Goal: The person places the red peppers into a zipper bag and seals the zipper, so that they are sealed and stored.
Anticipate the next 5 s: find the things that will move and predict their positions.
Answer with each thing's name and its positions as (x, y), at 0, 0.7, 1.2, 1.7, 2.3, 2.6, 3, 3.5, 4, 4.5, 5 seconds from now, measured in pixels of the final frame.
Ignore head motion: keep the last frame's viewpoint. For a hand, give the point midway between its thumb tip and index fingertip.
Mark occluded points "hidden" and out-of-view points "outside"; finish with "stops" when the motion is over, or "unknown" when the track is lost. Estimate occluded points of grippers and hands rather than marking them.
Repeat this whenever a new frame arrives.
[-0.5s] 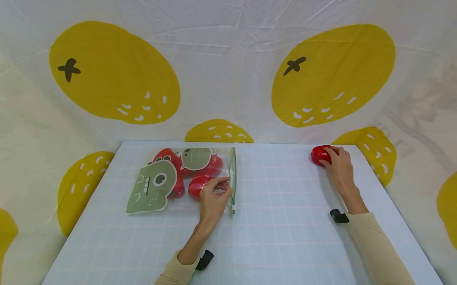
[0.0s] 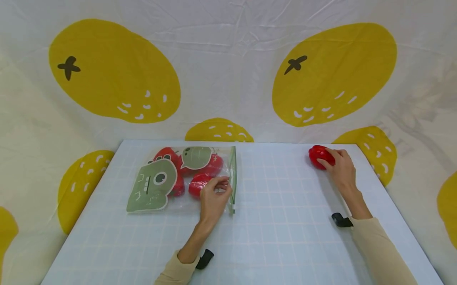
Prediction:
red bell pepper: (321, 157) (308, 162) (292, 163) (276, 164) (257, 168) (247, 171) (238, 175) (234, 179) (230, 180) (226, 179) (222, 177)
right hand: (326, 156) (315, 159) (302, 160) (285, 161) (266, 165) (255, 168) (244, 171) (234, 172) (231, 173) (230, 176) (228, 177)

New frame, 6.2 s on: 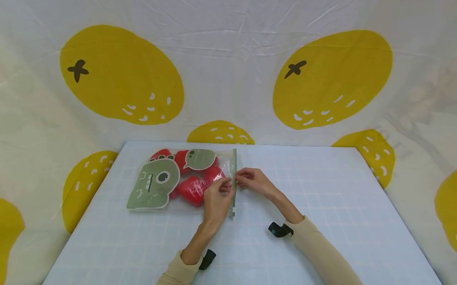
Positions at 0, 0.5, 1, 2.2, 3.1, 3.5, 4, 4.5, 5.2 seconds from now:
left hand: (232, 185) (229, 191) (228, 204) (235, 221) stops
right hand: (235, 178) (240, 183) (242, 193) (233, 212) (231, 209) (231, 205) (231, 200) (230, 195) (230, 186)

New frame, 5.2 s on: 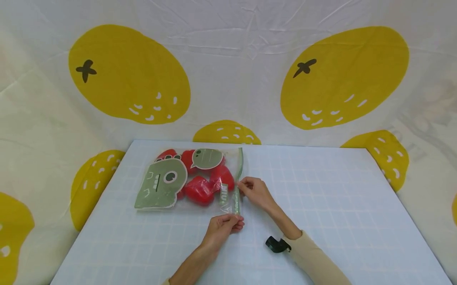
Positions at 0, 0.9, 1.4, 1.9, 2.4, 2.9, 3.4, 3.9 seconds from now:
right hand: (237, 187) (237, 176) (236, 170) (236, 164) (237, 157) (236, 150) (236, 149) (237, 153)

